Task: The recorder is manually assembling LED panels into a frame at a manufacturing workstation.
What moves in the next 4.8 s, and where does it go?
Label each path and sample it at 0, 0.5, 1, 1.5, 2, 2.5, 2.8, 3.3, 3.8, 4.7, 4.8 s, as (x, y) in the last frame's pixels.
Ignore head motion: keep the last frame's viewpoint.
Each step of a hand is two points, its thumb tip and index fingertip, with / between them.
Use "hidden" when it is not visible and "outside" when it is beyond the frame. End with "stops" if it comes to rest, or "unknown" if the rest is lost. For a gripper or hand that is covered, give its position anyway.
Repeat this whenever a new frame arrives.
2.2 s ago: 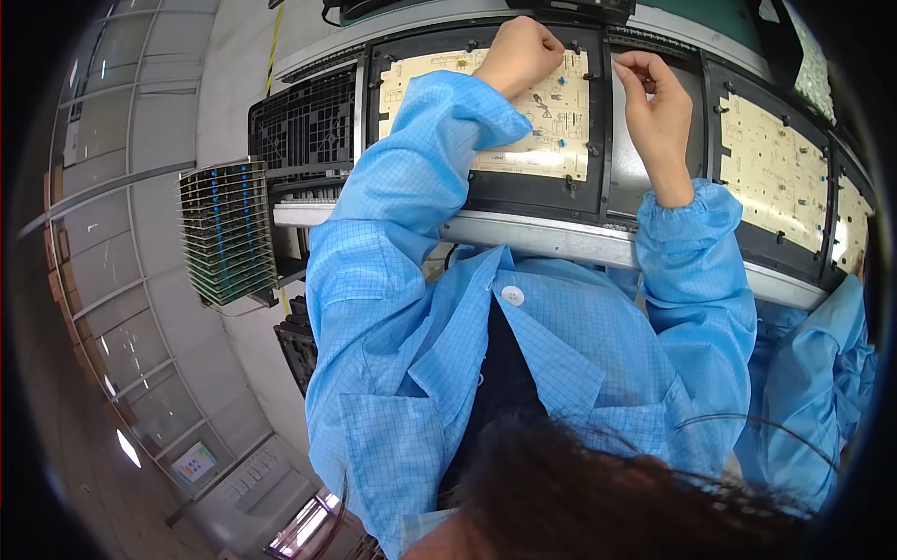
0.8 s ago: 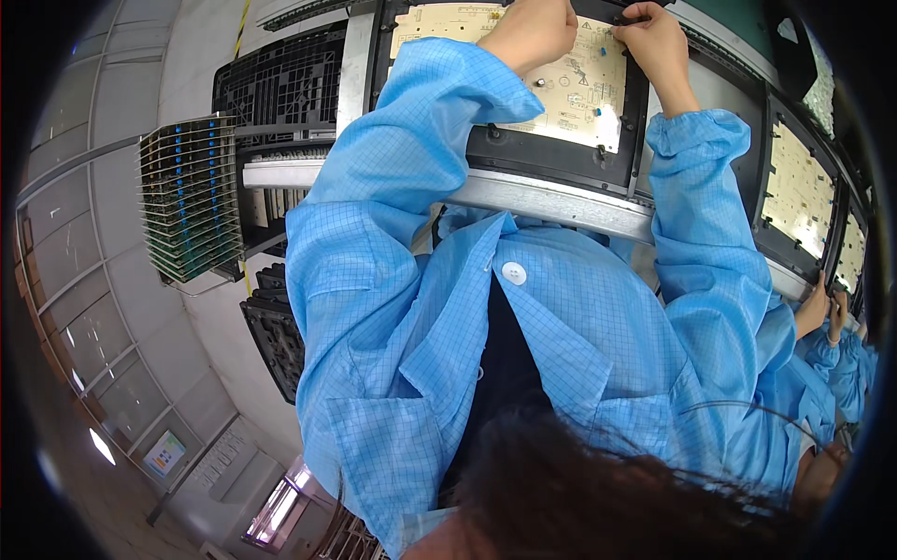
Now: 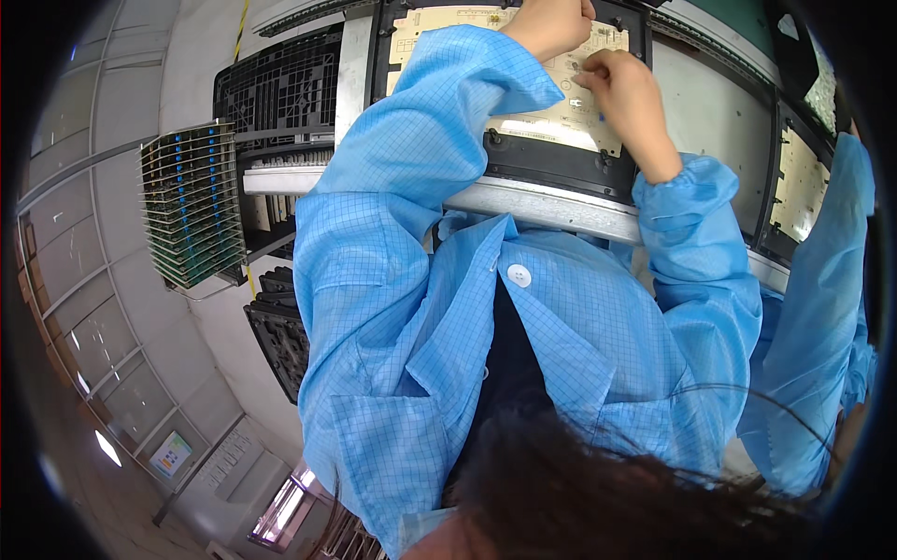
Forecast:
left hand: (579, 15)/(584, 14) (589, 22)/(589, 21) (596, 21)/(598, 16) (576, 63)/(572, 53) (593, 75)/(597, 71) (598, 85)/(601, 84) (598, 87)/(599, 86) (622, 96)/(618, 88) (590, 101)/(589, 96) (625, 96)/(625, 93) (627, 96)/(627, 92)
right hand: (586, 73)/(594, 65) (653, 50)/(653, 49) (638, 37)/(635, 34) (633, 31)/(640, 22) outside outside outside (655, 79)/(653, 74) (640, 90)/(643, 79) outside outside

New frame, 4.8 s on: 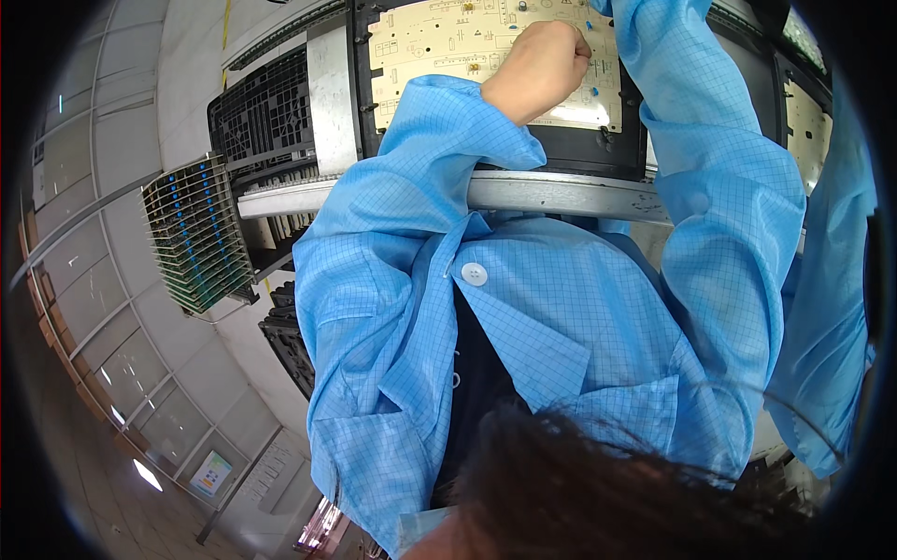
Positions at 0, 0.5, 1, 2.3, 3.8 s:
black carrier frame with clamped cream circuit board: (495, 64) (495, 64) (494, 70) (474, 63) hidden
black carrier frame: (289, 343) (289, 343) (289, 343) (289, 343) (260, 360)
left hand: (581, 61)/(582, 58) (585, 76)/(587, 68) (388, 81)/(374, 66) (374, 132)/(396, 109) (290, 406)/(308, 410)
right hand: outside outside (626, 62)/(624, 54) (512, 125)/(516, 107) (250, 329)/(249, 316)

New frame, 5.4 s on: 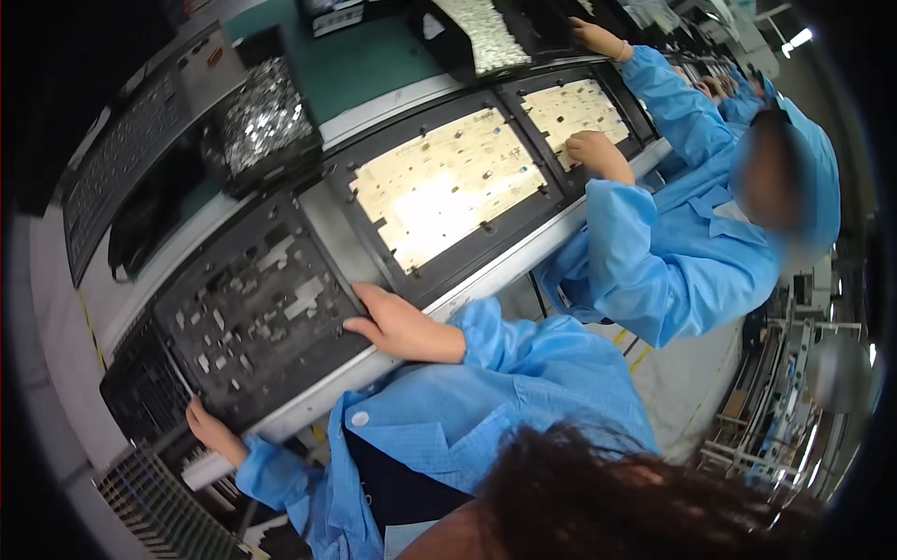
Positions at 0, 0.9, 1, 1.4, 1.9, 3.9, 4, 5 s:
black carrier frame: (256, 311) (282, 284) (281, 285) (284, 284) hidden (287, 287) stops
cream circuit board panel: hidden hidden hidden hidden hidden (253, 271) (257, 268) (282, 284)
left hand: (197, 394)/(197, 390) (170, 487)/(157, 499) outside (176, 514)/(170, 526) (156, 462)/(142, 473) (152, 312)/(133, 282) (161, 305)/(143, 276) (203, 305)/(181, 277)
right hand: (360, 318)/(359, 285) (429, 299)/(411, 294) stops

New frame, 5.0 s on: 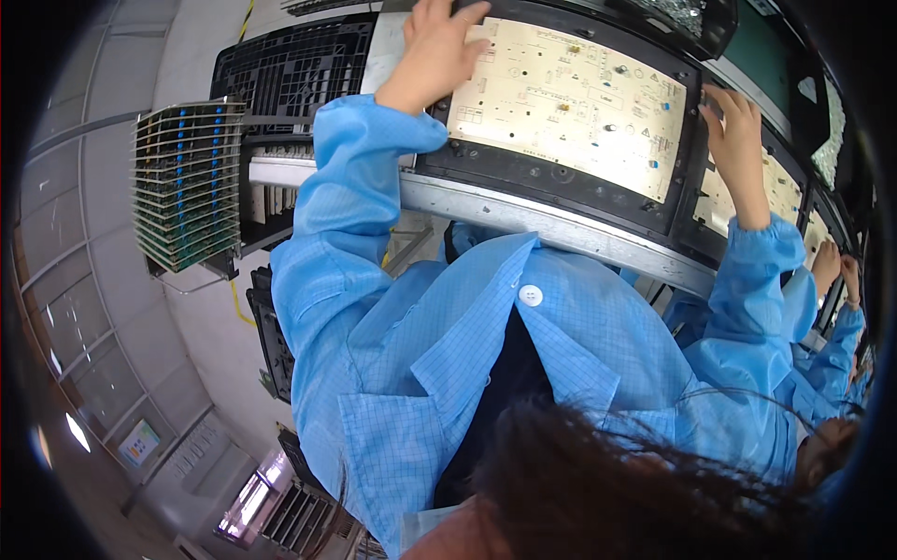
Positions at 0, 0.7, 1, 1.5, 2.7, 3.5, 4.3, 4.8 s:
left hand: (484, 45)/(488, 5) (468, 31)/(469, 19) (467, 36)/(473, 30) (461, 109)/(460, 86) (473, 146)/(475, 141) (453, 131)/(450, 120) (443, 127)/(427, 92) (446, 122)/(434, 89)
right hand: (708, 105)/(707, 81) (673, 72)/(690, 78) (593, 29)/(594, 23) (606, 136)/(596, 108) (685, 181)/(697, 171) (701, 121)/(696, 112) outside outside

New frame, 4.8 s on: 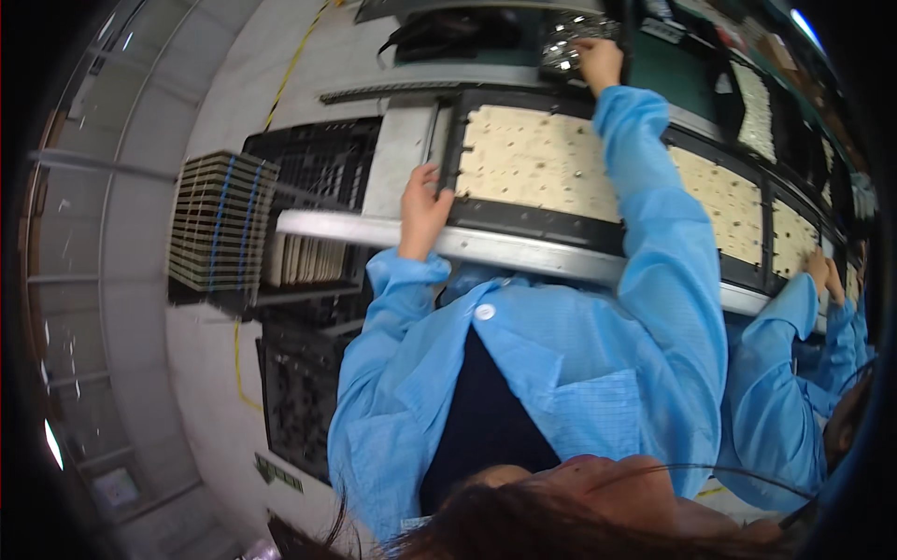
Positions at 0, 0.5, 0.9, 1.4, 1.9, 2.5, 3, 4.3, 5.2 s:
handful of small metal terminals: (576, 46) (563, 138) (611, 132) (592, 159) hidden hidden hidden hidden hidden
left hand: (443, 193)/(434, 166) (435, 179)/(428, 163) (558, 147)/(566, 141) (551, 142)/(550, 139) (564, 129)/(562, 128) (567, 122)/(562, 123) (571, 124)/(569, 121) (548, 131)/(537, 129) (531, 135)/(530, 130)
right hand: (572, 43)/(572, 40) (566, 140)/(564, 138) (619, 132)/(611, 136) (601, 156)/(590, 154) (621, 150)/(610, 145) (623, 152)/(613, 147) (625, 151)/(614, 146) (600, 126)/(603, 115) (600, 121)/(609, 109)

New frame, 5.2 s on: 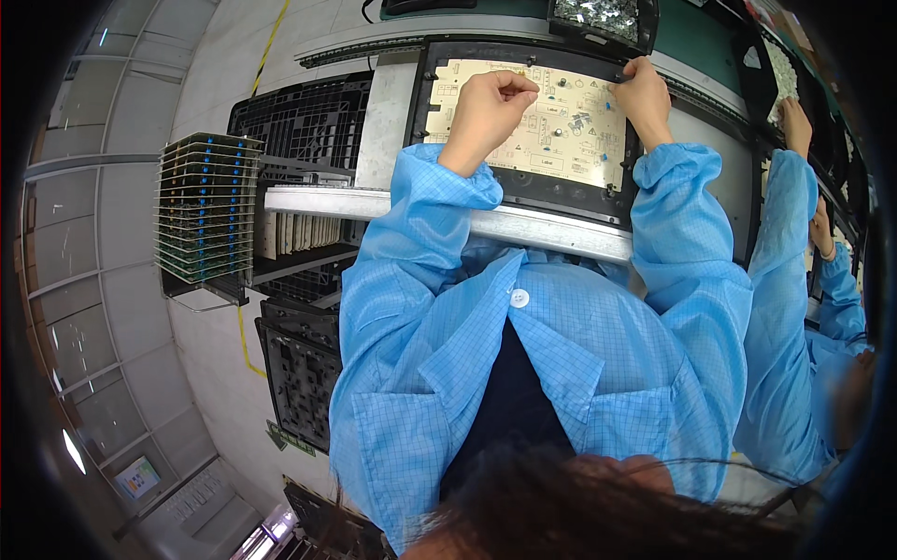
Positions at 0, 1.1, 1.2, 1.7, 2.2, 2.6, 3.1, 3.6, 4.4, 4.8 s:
left hand: (533, 97)/(532, 91) (605, 86)/(601, 83) (606, 87)/(602, 84) (589, 94)/(587, 87) (578, 119)/(577, 113) (591, 118)/(590, 111) (584, 117)/(582, 110) (602, 115)/(601, 114) (584, 115)/(584, 111) (627, 139)/(626, 134)
right hand: (618, 84)/(630, 71) (662, 106)/(661, 103) (662, 107)/(660, 104) (635, 91)/(637, 76) (634, 89)/(638, 75) (620, 110)/(626, 101) (644, 115)/(643, 108) (633, 138)/(633, 136) (609, 126)/(609, 121) (674, 128)/(675, 126)

